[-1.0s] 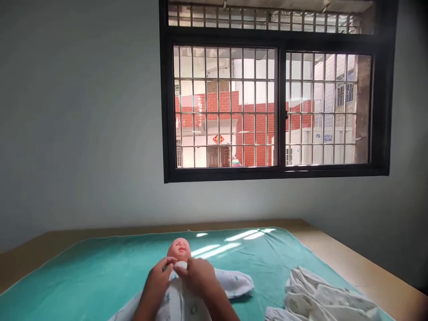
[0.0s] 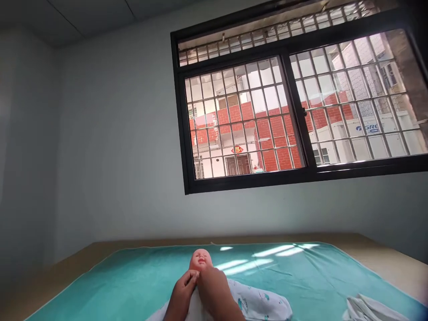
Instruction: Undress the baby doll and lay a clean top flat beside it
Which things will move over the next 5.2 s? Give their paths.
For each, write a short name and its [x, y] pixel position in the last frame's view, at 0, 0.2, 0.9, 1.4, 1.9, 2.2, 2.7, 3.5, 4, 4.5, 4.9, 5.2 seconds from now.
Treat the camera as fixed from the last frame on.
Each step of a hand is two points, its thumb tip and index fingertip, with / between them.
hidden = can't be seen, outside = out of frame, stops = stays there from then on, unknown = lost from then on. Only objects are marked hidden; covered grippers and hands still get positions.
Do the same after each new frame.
white printed baby top: [199, 305] [202, 320] outside outside outside outside outside outside outside outside outside outside
left hand: [201, 273]/[203, 281] [202, 277]/[207, 281] [201, 280]/[207, 278] [200, 282]/[206, 273] outside/[206, 303] outside/[206, 303] outside/[207, 304] outside/[206, 303] outside/[206, 308] outside outside outside
right hand: [206, 281]/[202, 287] [205, 275]/[205, 286] [208, 279]/[208, 283] [212, 281]/[212, 282] outside [207, 315]/outside [213, 318]/outside [211, 306]/[209, 313] [214, 307]/[215, 313] outside outside outside

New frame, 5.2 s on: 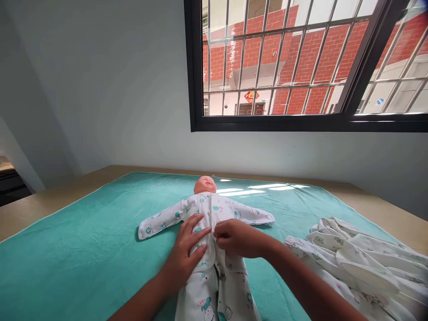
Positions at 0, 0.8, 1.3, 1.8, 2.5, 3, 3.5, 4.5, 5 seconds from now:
white printed baby top: [209, 225] [209, 229] [210, 231] [210, 229] [210, 230] [219, 224] [212, 228] [177, 235] [176, 237]
baby doll: [209, 230] [209, 230] [209, 230] [209, 230] [209, 230] [209, 230] [209, 230] [199, 228] [194, 227]
left hand: [204, 243]/[212, 229] [202, 241]/[210, 226] [202, 240]/[209, 227] [201, 239]/[209, 227] [200, 239]/[208, 229] [214, 262]/[221, 239] [156, 218]/[157, 212] [176, 205]/[178, 208] [168, 203]/[172, 207]
right hand: [220, 242]/[224, 247] [216, 225]/[215, 230] [216, 224]/[213, 228] [213, 230]/[213, 230] [215, 232]/[217, 230] [232, 215]/[226, 208] [269, 223]/[268, 223] [182, 211]/[181, 210] [183, 215]/[175, 207]

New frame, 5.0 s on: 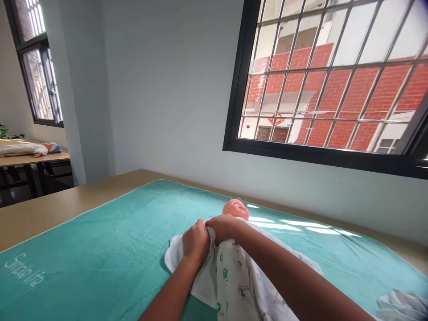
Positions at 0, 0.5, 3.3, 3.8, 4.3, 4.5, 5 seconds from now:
white printed baby top: [209, 267] [221, 252] hidden [289, 288] [288, 281] [290, 284] [277, 276]
baby doll: [235, 263] [257, 248] [254, 287] [262, 276] [259, 267] [254, 261] [254, 262]
left hand: [203, 225]/[204, 229] [200, 224]/[204, 226] [270, 234]/[263, 227] [278, 247]/[268, 243] [278, 252]/[271, 245] [278, 252]/[273, 245] [268, 235]/[265, 234]
right hand: [218, 242]/[210, 231] [243, 228]/[237, 216] unknown

